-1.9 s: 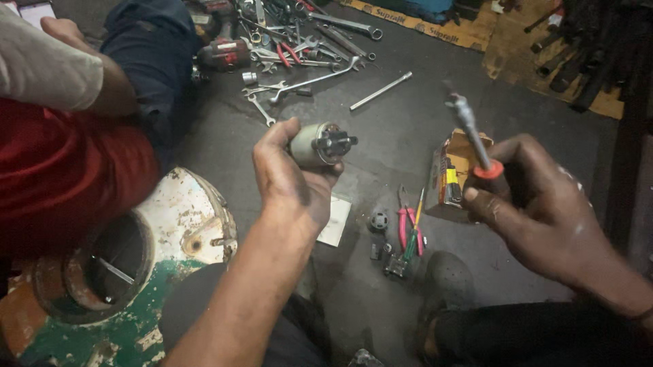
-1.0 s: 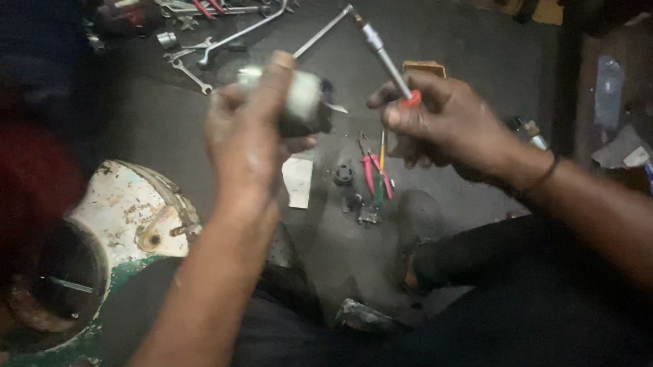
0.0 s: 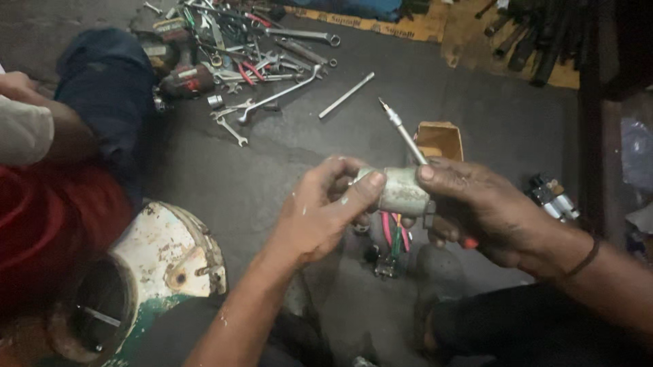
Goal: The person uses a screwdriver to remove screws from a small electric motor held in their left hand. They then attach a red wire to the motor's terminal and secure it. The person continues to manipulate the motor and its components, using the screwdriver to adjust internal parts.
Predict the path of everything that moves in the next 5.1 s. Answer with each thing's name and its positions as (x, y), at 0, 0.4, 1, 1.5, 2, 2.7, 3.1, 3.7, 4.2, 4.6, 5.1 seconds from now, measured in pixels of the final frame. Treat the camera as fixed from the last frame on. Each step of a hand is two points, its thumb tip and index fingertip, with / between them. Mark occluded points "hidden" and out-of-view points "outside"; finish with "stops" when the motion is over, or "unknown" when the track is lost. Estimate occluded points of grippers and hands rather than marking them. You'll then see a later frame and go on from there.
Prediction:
screwdriver with red and black handle: (426, 169) (445, 146) (434, 168) (427, 163) (437, 175) (438, 174) (438, 180) (442, 168) (451, 153) (450, 144) (425, 147)
silver cylindrical motor with black mount: (396, 191) (372, 163) (336, 139) (364, 165) (391, 181) (387, 187) (386, 204) (374, 201) (276, 161) (262, 160) (278, 134)
left hand: (375, 178)/(371, 176) (355, 158)/(340, 164) (324, 139)/(309, 141) (348, 178)/(329, 142) (369, 210)/(358, 148) (387, 213)/(372, 169) (392, 228)/(378, 179) (367, 211)/(365, 167) (252, 144)/(286, 147) (244, 142)/(271, 151) (293, 125)/(288, 126)
right hand: (426, 172)/(411, 194) (441, 160)/(423, 149) (431, 186)/(418, 164) (431, 156)/(405, 170) (423, 183)/(411, 165) (417, 211)/(410, 164) (414, 213)/(408, 171) (425, 178)/(412, 154) (433, 156)/(422, 141) (430, 146)/(425, 136) (408, 154)/(403, 141)

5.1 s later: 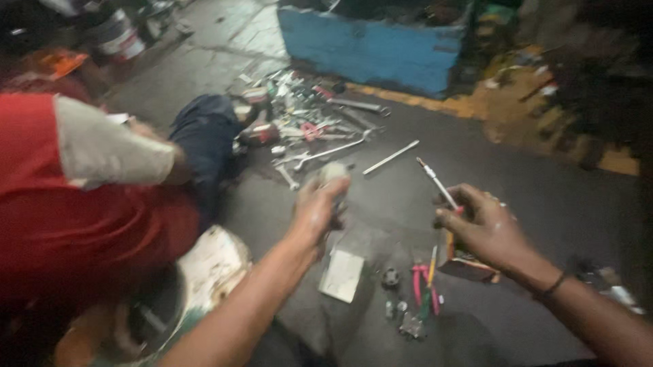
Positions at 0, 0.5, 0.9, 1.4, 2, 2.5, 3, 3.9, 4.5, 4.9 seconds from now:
screwdriver with red and black handle: (456, 209) (439, 229) (448, 237) (443, 245) (438, 245) (453, 246) (456, 239) (476, 244) (466, 247) (463, 251)
silver cylindrical motor with black mount: (333, 183) (326, 224) (307, 259) (303, 271) (311, 278) (319, 285) stops
dark grey cylindrical motor: (390, 277) (390, 277) (390, 277) (390, 277) (390, 277) (392, 273) (379, 259) (373, 357) (368, 335) (368, 335)
left hand: (344, 178)/(340, 179) (340, 238)/(325, 223) (303, 285)/(312, 272) (312, 274)/(304, 275) (329, 260)/(311, 248) (398, 277)/(394, 262) (373, 235)/(371, 246) (372, 347)/(371, 333) (417, 324)/(418, 312) (420, 334)/(414, 321)
right hand: (440, 213)/(437, 202) (426, 240)/(429, 230) (439, 240)/(435, 228) (434, 250)/(437, 247) (432, 250)/(433, 244) (443, 254)/(445, 244) (446, 247)/(444, 234) (468, 255)/(472, 246) (456, 256)/(458, 247) (459, 259)/(458, 252)

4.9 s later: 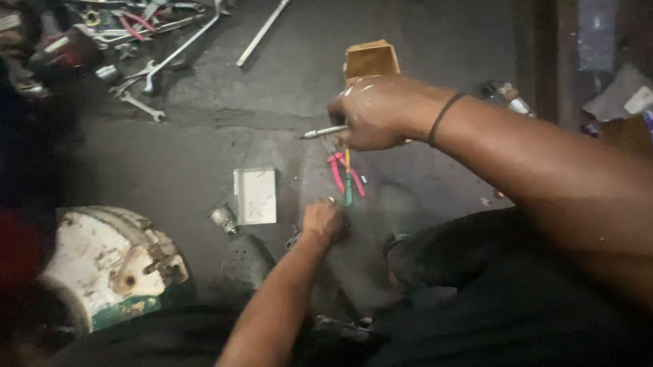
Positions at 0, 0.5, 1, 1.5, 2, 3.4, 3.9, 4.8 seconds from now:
screwdriver with red and black handle: (351, 126) (341, 115) (343, 127) (334, 104) (298, 126) (294, 161) (299, 156) (264, 130)
blocky pump head housing: (339, 217) (235, 140) (206, 128) (167, 116) (182, 123) (176, 124) (181, 126) (146, 126)
left hand: (345, 218)/(337, 208) (208, 147)/(229, 133) (150, 78)/(224, 80) (110, 51)/(152, 76) (132, 66)/(165, 72) (159, 96)/(169, 90) (166, 96)/(179, 94) (108, 89)/(120, 86)
right hand: (347, 139)/(348, 128) (332, 130)/(338, 111) (340, 139)/(347, 126) (357, 144)/(328, 88) (337, 154)/(294, 118) (310, 150)/(278, 156) (290, 163)/(280, 139) (319, 127)/(273, 105)

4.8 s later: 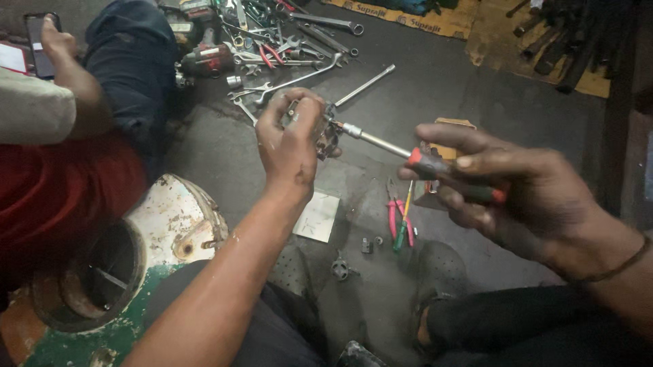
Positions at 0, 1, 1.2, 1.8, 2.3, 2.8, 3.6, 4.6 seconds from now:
screwdriver with red and black handle: (414, 158) (406, 164) (407, 155) (401, 165) (411, 156) (408, 166) (403, 169) (403, 168)
blocky pump head housing: (320, 131) (323, 132) (315, 121) (314, 137) (310, 132) (318, 137) (318, 139) (308, 135)
left hand: (311, 99)/(313, 99) (312, 97)/(317, 103) (300, 92)/(305, 92) (307, 110)/(309, 111) (302, 104)/(301, 105) (310, 106)/(313, 107) (310, 111)/(311, 114) (299, 107)/(302, 107)
right hand: (467, 166)/(422, 143) (430, 209)/(407, 157) (466, 174)/(412, 144) (425, 201)/(394, 158) (470, 150)/(415, 145) (437, 195)/(411, 149) (430, 204)/(402, 162) (425, 195)/(409, 148)

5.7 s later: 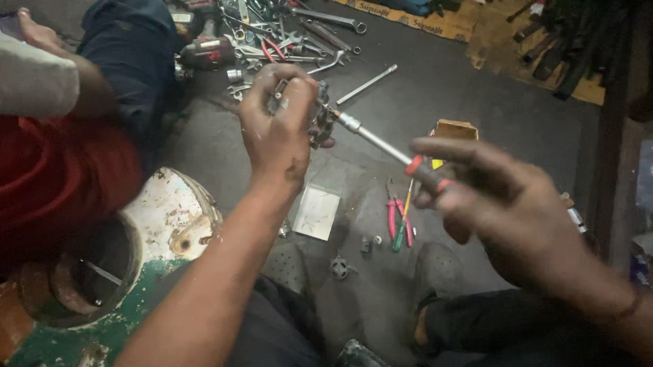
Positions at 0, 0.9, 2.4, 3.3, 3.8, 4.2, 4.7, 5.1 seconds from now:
screwdriver with red and black handle: (414, 165) (415, 161) (410, 167) (417, 161) (429, 149) (423, 154) (439, 140) (422, 158)
blocky pump head housing: (317, 115) (319, 122) (324, 142) (323, 134) stops
left hand: (302, 84)/(309, 86) (307, 91)/(310, 94) (312, 106)/(318, 112) (309, 94)/(316, 101) stops
right hand: (442, 183)/(432, 156) (434, 189)/(423, 121) (438, 201)/(421, 152) (445, 204)/(430, 147) (494, 143)/(438, 154) (456, 201)/(428, 159) (505, 129)/(444, 139) (461, 207)/(430, 168)

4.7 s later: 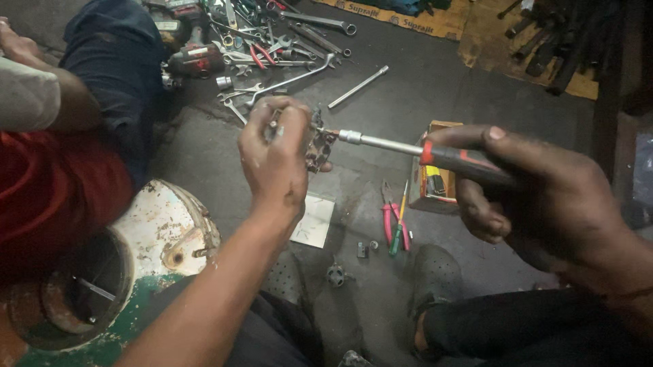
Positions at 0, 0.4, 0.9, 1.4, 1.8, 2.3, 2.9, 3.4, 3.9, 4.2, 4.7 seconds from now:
screwdriver with red and black handle: (426, 152) (411, 169) (423, 149) (415, 152) (417, 141) (417, 151) (460, 106) (447, 180) (437, 189) (428, 196) (423, 198)
blocky pump head housing: (315, 144) (313, 145) (316, 144) (315, 149) (315, 146) (316, 148) (320, 151) (366, 179) (383, 190) (383, 199) (381, 204)
left hand: (297, 111)/(302, 110) (294, 108)/(298, 112) (297, 106)/(305, 109) (296, 111)/(304, 113) (295, 108)/(302, 108) (296, 108)/(302, 110) (302, 108)/(313, 115) (358, 140)/(364, 142) (387, 157)/(388, 154) (385, 164)/(390, 167) (385, 162)/(387, 168)
right hand: (492, 140)/(432, 151) (452, 218)/(419, 179) (498, 145)/(456, 145) (457, 196)/(444, 163) (476, 169)/(474, 139) (466, 169)/(459, 136) (503, 141)/(477, 125) (409, 186)/(420, 198) (403, 192)/(419, 190) (404, 200)/(410, 189) (399, 202)/(412, 191)

